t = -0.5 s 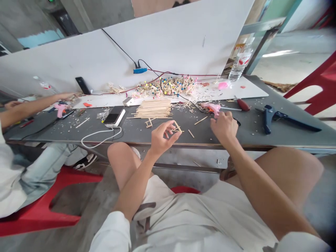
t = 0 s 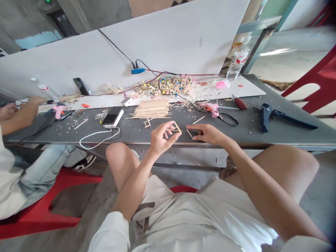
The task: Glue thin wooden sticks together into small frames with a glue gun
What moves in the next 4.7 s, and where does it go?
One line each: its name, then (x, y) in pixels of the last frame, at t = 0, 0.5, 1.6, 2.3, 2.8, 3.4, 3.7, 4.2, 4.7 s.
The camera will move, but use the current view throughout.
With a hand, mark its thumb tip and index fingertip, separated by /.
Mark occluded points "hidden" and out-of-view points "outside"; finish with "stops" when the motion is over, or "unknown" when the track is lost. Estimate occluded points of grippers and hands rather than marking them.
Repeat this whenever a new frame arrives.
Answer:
small wooden stick frame: (175, 130) (179, 132) (184, 139) stops
left hand: (180, 133)/(175, 123) (184, 138)/(179, 126) (189, 145)/(186, 133) stops
right hand: (193, 138)/(186, 128) (190, 136)/(188, 127) (194, 145)/(191, 130) stops

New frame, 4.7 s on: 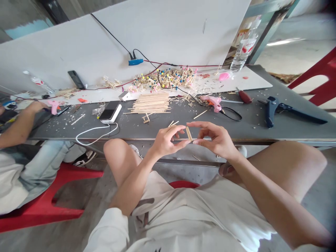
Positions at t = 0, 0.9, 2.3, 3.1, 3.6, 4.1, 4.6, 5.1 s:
small wooden stick frame: (184, 135) (185, 135) (185, 135) (185, 136) (185, 135) (191, 138) (194, 142) (193, 142)
short wooden stick: (190, 134) (190, 134) (190, 135) (190, 135) (189, 135) (193, 138) (196, 142) (195, 142)
left hand: (190, 142)/(187, 129) (190, 143)/(189, 128) (190, 144)/(188, 129) (191, 145)/(189, 129) (191, 144)/(188, 130) (194, 148)/(191, 130) (196, 153)/(195, 134) (197, 152)/(197, 134)
right hand: (193, 142)/(190, 125) (194, 143)/(192, 127) (193, 144)/(191, 128) (194, 144)/(192, 128) (192, 142)/(191, 129) (196, 137)/(189, 141) (196, 141)/(191, 144) (194, 141)/(192, 145)

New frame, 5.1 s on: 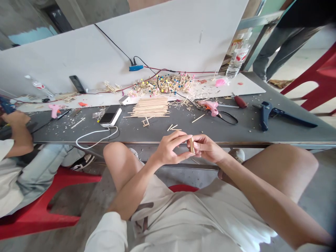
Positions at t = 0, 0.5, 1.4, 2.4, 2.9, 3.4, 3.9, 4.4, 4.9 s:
left hand: (195, 155)/(195, 138) (192, 150)/(191, 135) (191, 149)/(191, 135) (193, 152)/(191, 138) (192, 150)/(191, 135) (194, 154)/(192, 136) (195, 154)/(193, 139) (194, 153)/(193, 139) (194, 152)/(193, 134)
right hand: (192, 144)/(190, 149) (191, 143)/(188, 149) (190, 145)/(187, 150) (189, 140)/(189, 149) (191, 146)/(187, 151) (192, 145)/(187, 149) (191, 141)/(189, 149) (190, 137)/(187, 147) (190, 142)/(189, 150)

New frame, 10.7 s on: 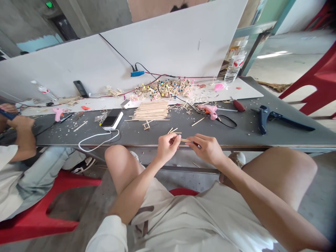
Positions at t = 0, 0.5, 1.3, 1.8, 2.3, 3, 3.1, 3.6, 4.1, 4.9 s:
small wooden stick frame: (186, 141) (188, 136) (186, 140) (187, 140) (186, 141) (187, 138) (187, 139) (187, 144) (187, 147) (187, 148)
left hand: (182, 135)/(180, 143) (174, 130)/(173, 136) (183, 137)/(178, 147) (176, 133)/(173, 143) (184, 137)/(178, 148) (182, 136)/(184, 132) (187, 141)/(188, 136) (186, 142)/(187, 143) (188, 143)/(186, 147) (190, 144)/(185, 149)
right hand: (188, 142)/(187, 142) (193, 137)/(191, 139) (190, 141)/(189, 142) (192, 140)/(191, 140) (191, 141)/(190, 142) (192, 139)/(191, 140) (191, 139)/(191, 141) (188, 145)/(192, 154) (188, 147)/(186, 157) (186, 148)/(183, 156)

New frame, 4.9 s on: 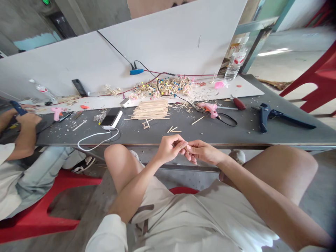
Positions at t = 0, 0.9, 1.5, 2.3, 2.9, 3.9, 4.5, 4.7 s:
small wooden stick frame: (186, 147) hidden hidden hidden (189, 141) stops
left hand: (189, 143)/(185, 148) (190, 143)/(184, 147) (190, 142)/(185, 147) (184, 136)/(189, 142) (190, 146)/(190, 135) (192, 149)/(190, 133) stops
right hand: (186, 147)/(183, 155) (186, 148)/(188, 155) (185, 147)/(187, 154) (187, 142)/(185, 150) (189, 141)/(186, 149) (190, 136)/(188, 144) stops

